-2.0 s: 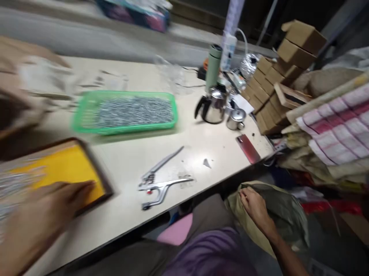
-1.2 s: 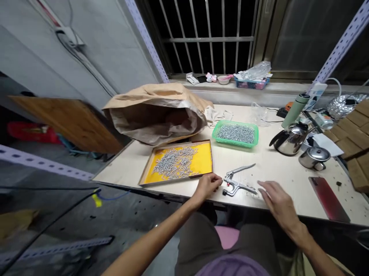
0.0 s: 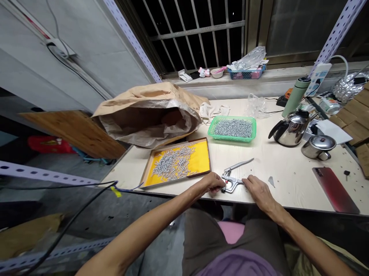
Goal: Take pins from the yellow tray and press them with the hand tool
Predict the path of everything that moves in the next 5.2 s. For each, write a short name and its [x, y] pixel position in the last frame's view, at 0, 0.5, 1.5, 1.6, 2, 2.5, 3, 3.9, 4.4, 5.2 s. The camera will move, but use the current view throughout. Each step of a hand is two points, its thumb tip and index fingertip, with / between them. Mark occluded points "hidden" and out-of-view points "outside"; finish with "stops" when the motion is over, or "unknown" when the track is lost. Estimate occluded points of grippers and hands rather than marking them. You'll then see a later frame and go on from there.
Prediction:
silver hand press pliers: [234, 180] [232, 180] [233, 180] [233, 180] [236, 178] [240, 176] [232, 174] [229, 183] [228, 180] [228, 180]
left hand: [226, 186]/[222, 187] [229, 188]/[222, 189] [232, 187]/[223, 190] [231, 186]/[223, 189] [233, 181]/[232, 176] [240, 178]/[239, 175] [240, 184]/[244, 177] [249, 197]/[254, 185] [195, 154]/[198, 156] [193, 147]/[194, 149]
right hand: [248, 182]/[243, 182] [245, 182]/[243, 181] [245, 184]/[239, 165] [245, 183]/[241, 166] [244, 182]/[243, 170] [241, 177]/[244, 175] [244, 174]/[242, 167] [217, 182]/[216, 185] [235, 117]/[233, 117] [238, 183]/[234, 180]

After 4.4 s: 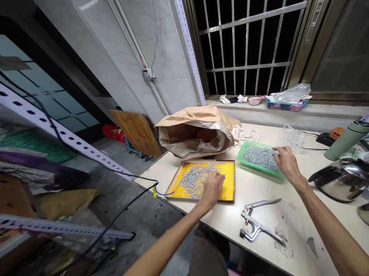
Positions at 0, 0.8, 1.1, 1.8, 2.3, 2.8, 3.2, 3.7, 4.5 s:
silver hand press pliers: [255, 223] [255, 223] [255, 223] [256, 226] [257, 225] [255, 225] [257, 225] [254, 223] [268, 228]
left hand: [223, 179]/[225, 181] [220, 169]/[220, 171] [226, 173]/[226, 175] [248, 224]/[241, 231] [251, 228]/[240, 232] [251, 230]/[241, 232] [248, 230]/[242, 232] [252, 229]/[241, 232] [262, 236]/[267, 213]
right hand: [274, 152]/[270, 150] [266, 232]/[261, 225] [267, 231]/[261, 224] [266, 231]/[262, 224] [267, 231]/[262, 225] [266, 231]/[261, 225] [265, 241]/[263, 202] [267, 236]/[265, 211] [273, 245]/[272, 217]

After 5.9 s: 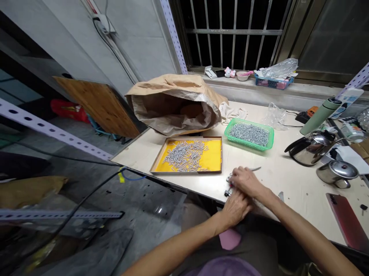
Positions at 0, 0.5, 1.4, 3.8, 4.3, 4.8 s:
left hand: [253, 208]/[254, 195] [254, 216]/[253, 194] [206, 149]/[206, 152] unknown
right hand: [235, 182]/[233, 184] [229, 187]/[229, 191] [249, 179]/[245, 174] [254, 111]/[253, 110] [251, 137]/[248, 136] [253, 194]/[249, 193]

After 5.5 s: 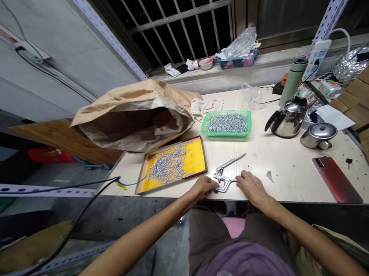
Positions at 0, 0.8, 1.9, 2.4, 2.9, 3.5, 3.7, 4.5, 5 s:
silver hand press pliers: [226, 178] [227, 178] [232, 174] [225, 183] [219, 184] [219, 184] [221, 184] stops
small metal pin: hidden hidden hidden hidden hidden [210, 177] [218, 185] [217, 189] [216, 190]
left hand: [219, 184]/[216, 188] [219, 183]/[215, 187] [234, 183]/[236, 172] [249, 206]/[248, 195] [185, 155]/[188, 158] [207, 175]/[210, 176] [216, 184]/[218, 186] [219, 189]/[214, 195] [219, 188]/[211, 195]
right hand: [240, 183]/[237, 179] [238, 182]/[237, 171] [239, 178]/[238, 170] [219, 181]/[219, 185] [210, 144]/[206, 146] [234, 183]/[232, 180] [235, 185]/[233, 183] [235, 186]/[234, 183] [236, 185]/[233, 166]

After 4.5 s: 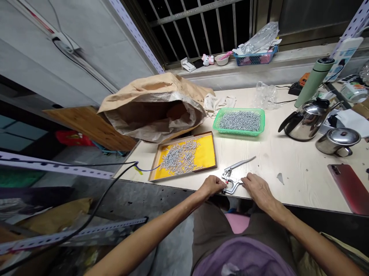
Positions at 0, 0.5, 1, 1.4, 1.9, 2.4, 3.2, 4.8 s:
silver hand press pliers: [234, 179] [234, 178] [242, 177] [244, 176] [229, 177] [222, 179] [222, 179] [230, 179]
left hand: [228, 185]/[222, 190] [228, 185]/[220, 190] [241, 184]/[243, 170] [242, 180]/[241, 175] [248, 192]/[251, 183] [230, 192]/[234, 187] [197, 162]/[199, 163] unknown
right hand: [244, 184]/[243, 181] [244, 183]/[243, 164] [246, 185]/[244, 170] [249, 177]/[249, 177] [251, 162]/[251, 164] [217, 178]/[219, 180] [240, 166]/[236, 166] [241, 186]/[240, 160]

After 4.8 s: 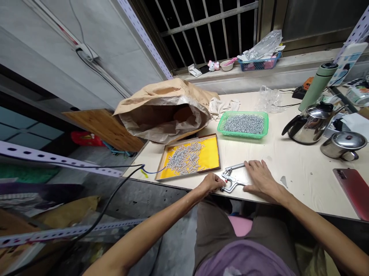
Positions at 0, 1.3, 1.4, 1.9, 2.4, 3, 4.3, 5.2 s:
silver hand press pliers: [234, 180] [244, 173] [239, 171] [235, 179] [236, 179] [236, 179] [237, 177] [247, 176]
small metal pin: hidden hidden hidden hidden hidden [217, 170] [228, 183] hidden
right hand: [244, 188]/[244, 162] [249, 176]/[248, 171] [250, 175]/[248, 168] [233, 176]/[233, 178] [229, 151]/[227, 153] [245, 179]/[244, 179] [246, 181]/[248, 170] [252, 175]/[252, 175]

